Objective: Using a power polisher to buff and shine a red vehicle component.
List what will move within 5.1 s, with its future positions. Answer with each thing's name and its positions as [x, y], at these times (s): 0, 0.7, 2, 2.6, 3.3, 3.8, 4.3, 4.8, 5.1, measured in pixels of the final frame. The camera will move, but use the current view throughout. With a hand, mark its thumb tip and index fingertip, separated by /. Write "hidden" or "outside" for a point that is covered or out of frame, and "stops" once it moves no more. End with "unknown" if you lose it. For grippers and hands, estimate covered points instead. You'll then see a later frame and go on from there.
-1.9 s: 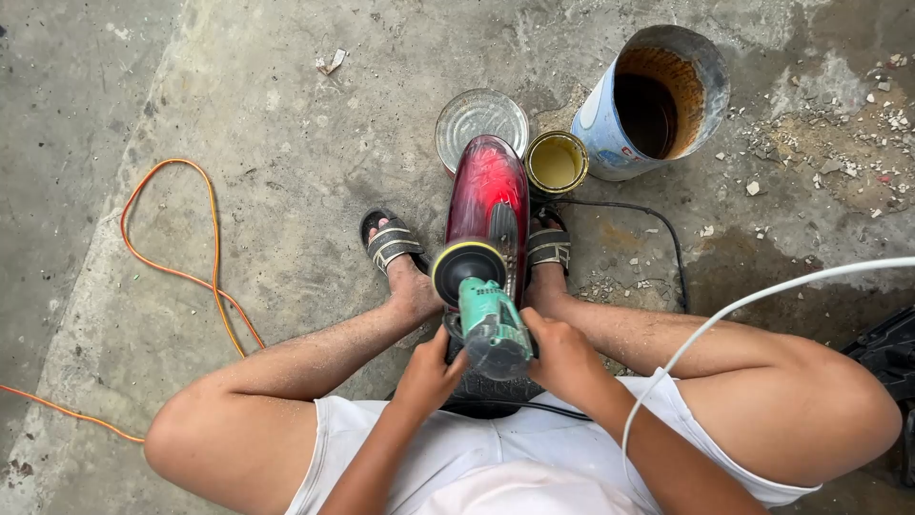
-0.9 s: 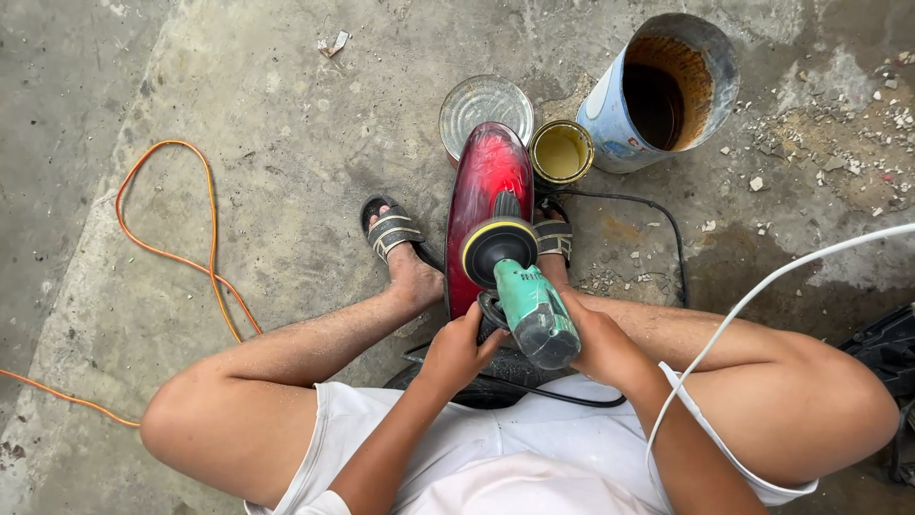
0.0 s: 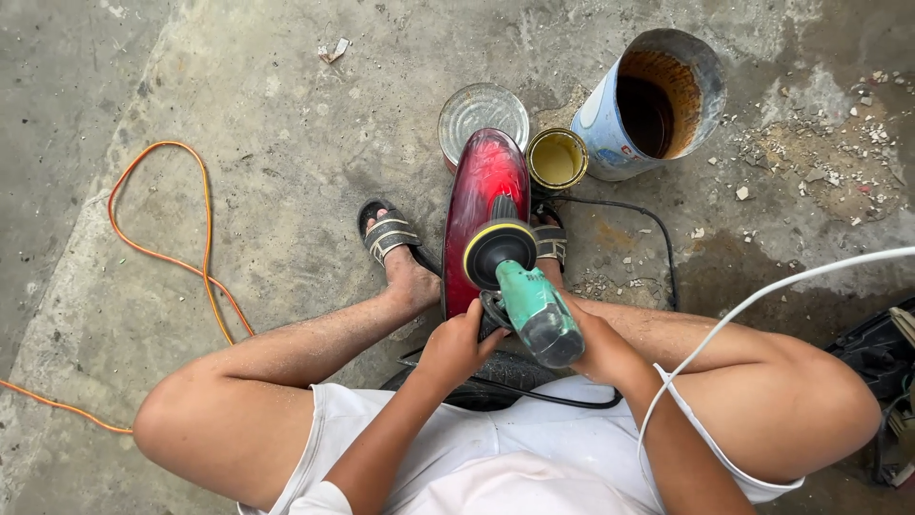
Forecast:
green and black power polisher: [526, 298] [523, 321] [524, 327] [529, 327] [524, 334] [511, 343] [522, 337] [520, 317] [530, 286]
left hand: [500, 329]/[482, 318] [524, 357]/[518, 343] [524, 372]/[517, 361] [532, 377]/[524, 369] [522, 381]/[516, 375] [509, 392]/[508, 382] [516, 375]/[512, 373] [503, 353]/[492, 321] [511, 326]/[504, 327]
right hand: [547, 350]/[539, 285] [580, 343]/[556, 312] [582, 351]/[572, 326] [589, 355]/[572, 326] [573, 359]/[554, 325] [569, 370]/[557, 342] [574, 364]/[554, 335] [569, 360]/[547, 328] [586, 346]/[559, 305]

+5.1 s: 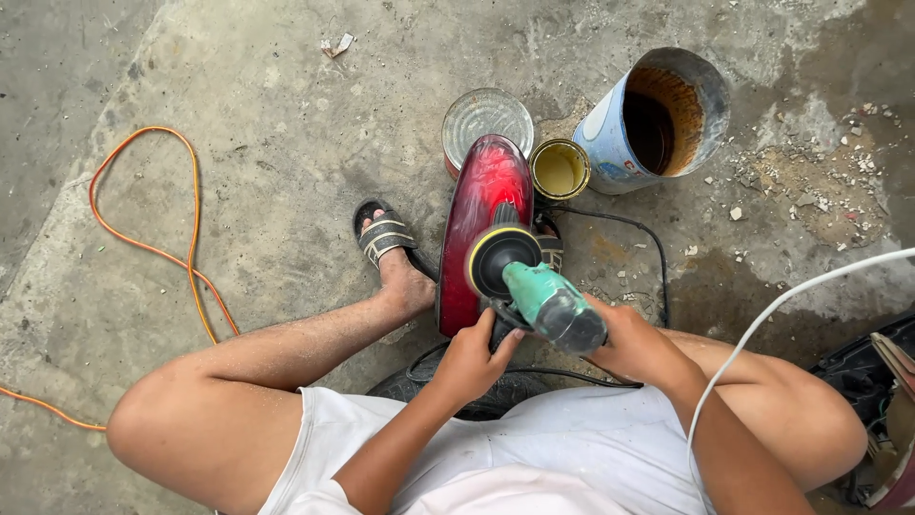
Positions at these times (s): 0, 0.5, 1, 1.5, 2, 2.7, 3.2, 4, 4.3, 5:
green and black power polisher: [538, 290] [549, 239] [521, 287] [558, 284] [521, 337] [549, 270] [546, 289] [524, 325] [543, 266] [532, 311]
left hand: [517, 329]/[508, 331] [513, 289]/[500, 269] [493, 333]/[478, 308] [528, 336]/[508, 308] [516, 394]/[494, 365] [525, 332]/[512, 302] [524, 348]/[511, 320] [519, 376]/[505, 346] [521, 331]/[512, 302] [524, 364]/[514, 337]
right hand: [592, 352]/[566, 310] [586, 298]/[589, 267] [570, 351]/[556, 304] [582, 351]/[570, 304] [596, 371]/[556, 330] [598, 328]/[587, 285] [588, 349]/[573, 303] [609, 359]/[558, 317] [605, 318]/[580, 279] [606, 352]/[562, 306]

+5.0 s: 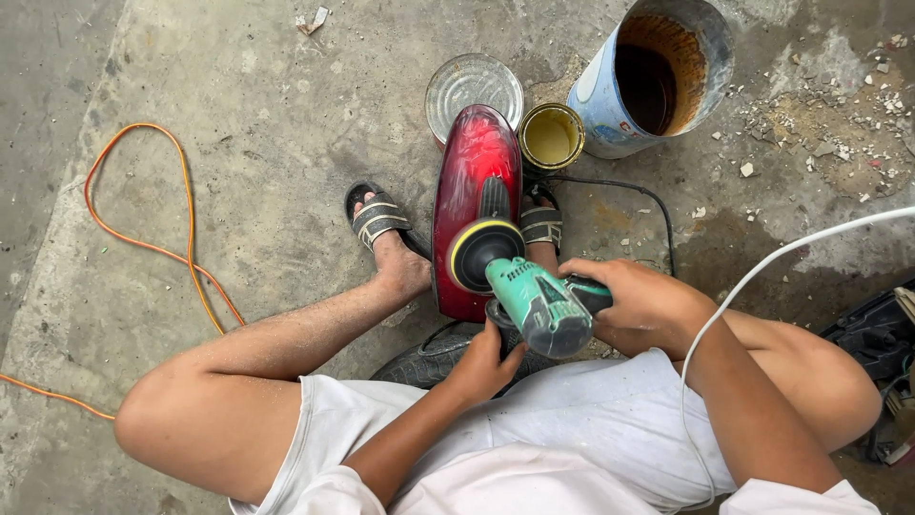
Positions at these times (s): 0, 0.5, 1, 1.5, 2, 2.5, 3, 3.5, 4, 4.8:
green and black power polisher: [523, 289] [515, 317] [509, 318] [514, 311] [510, 270] [505, 216] [509, 198] [505, 242] [501, 290] [499, 321]
left hand: [519, 342]/[509, 316] [525, 354]/[510, 357] [524, 371]/[502, 376] [513, 350]/[506, 346] [488, 321]/[488, 298] [472, 278]/[465, 250] [467, 256]/[454, 225] [483, 311]/[475, 304] [487, 337]/[479, 318] [506, 370]/[499, 352]
right hand: [598, 327]/[551, 282] [596, 332]/[544, 290] [592, 329]/[541, 289] [584, 333]/[548, 291] [570, 317]/[549, 270] [582, 273]/[570, 224] [575, 256]/[562, 214] [565, 298]/[552, 260] [558, 344]/[559, 314] [565, 361]/[562, 319]

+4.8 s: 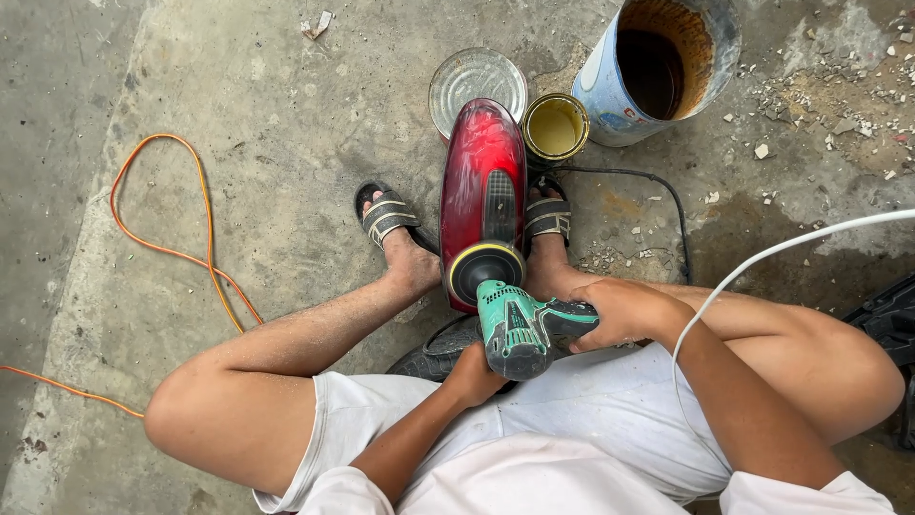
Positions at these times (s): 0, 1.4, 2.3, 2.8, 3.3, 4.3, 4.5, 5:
green and black power polisher: [508, 315] [513, 176] [527, 195] [524, 248] [503, 301] [498, 216] [511, 180] [531, 145]
left hand: [516, 363]/[509, 346] [481, 242]/[483, 225] [500, 264]/[490, 240] [511, 311]/[500, 281] [505, 348]/[494, 320] [480, 277]/[466, 250] [481, 257]/[466, 225] [483, 219]/[474, 180]
right hand: [575, 353]/[571, 311] [589, 219]/[596, 199] [589, 236]/[596, 213] [580, 297]/[582, 268] [573, 337]/[571, 303] [585, 269]/[579, 217] [602, 239]/[601, 191] [617, 221]/[620, 172]

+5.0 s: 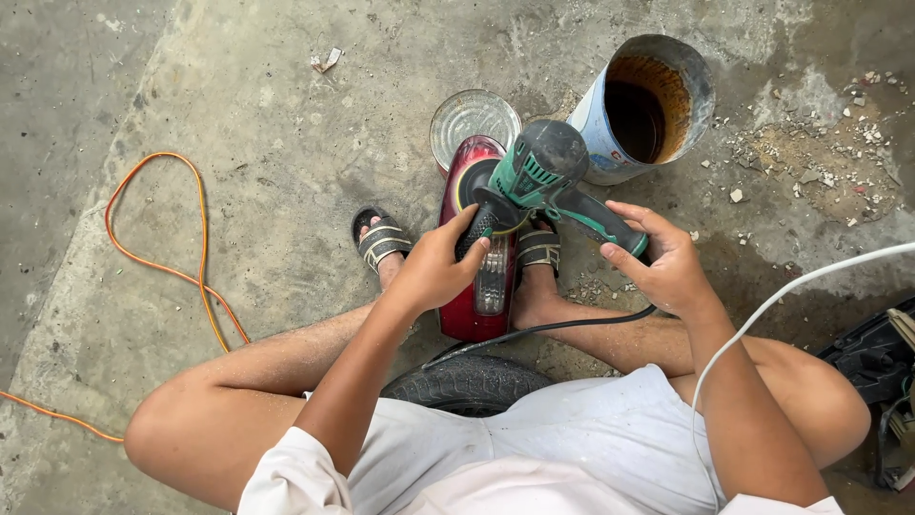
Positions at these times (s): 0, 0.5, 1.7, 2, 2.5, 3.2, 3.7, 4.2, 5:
green and black power polisher: [528, 175] [507, 181] [501, 288] [490, 318] [492, 340] [510, 230] [504, 295] [497, 340] [490, 274]
left hand: [480, 242]/[473, 205] [464, 253]/[456, 216] [494, 348]/[487, 318] [497, 373]/[482, 331] [495, 380]/[498, 344] [490, 292]/[482, 271] [501, 354]/[491, 318] [502, 373]/[499, 337] [487, 332]/[482, 304]
right hand: [608, 249]/[611, 204] [593, 259]/[597, 211] [569, 331]/[562, 289] [564, 358]/[557, 318] [569, 372]/[558, 331] [581, 278]/[589, 245] [580, 333]/[576, 289] [578, 368]/[567, 325] [575, 309]/[574, 277]

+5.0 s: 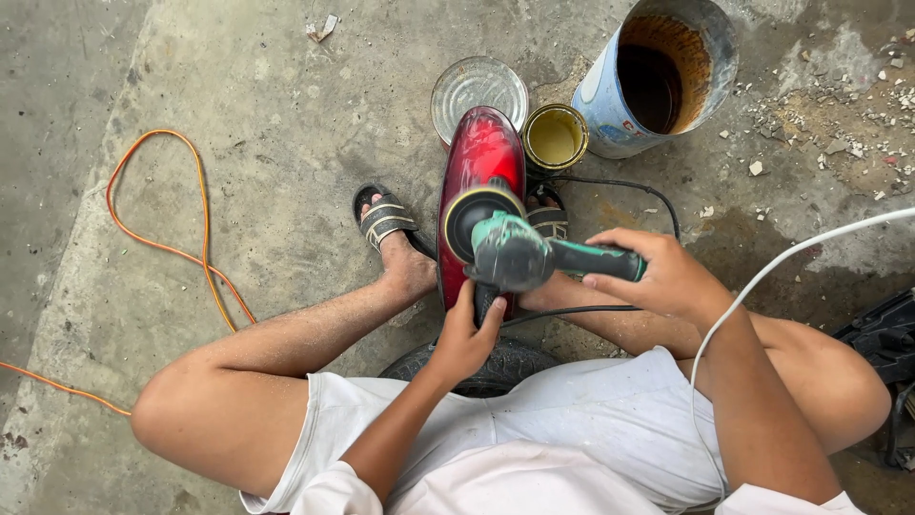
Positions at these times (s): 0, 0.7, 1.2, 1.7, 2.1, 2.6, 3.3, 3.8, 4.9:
green and black power polisher: [500, 243] [540, 180] [534, 254] [509, 315] [509, 309] [517, 273] [530, 156] [508, 157] [484, 290]
left hand: [496, 303]/[490, 274] [508, 252]/[497, 225] [526, 323]/[512, 289] [515, 357]/[506, 330] [512, 359]/[516, 337] [504, 328]/[500, 305] [494, 221]/[488, 201] [475, 226]/[466, 205] [499, 332]/[473, 304]
right hand: [588, 280]/[588, 247] [620, 227]/[627, 205] [603, 308]/[601, 271] [592, 344]/[587, 304] [592, 342]/[588, 302] [598, 322]/[597, 287] [631, 212]/[638, 168] [627, 219]/[629, 171] [556, 335]/[546, 294]

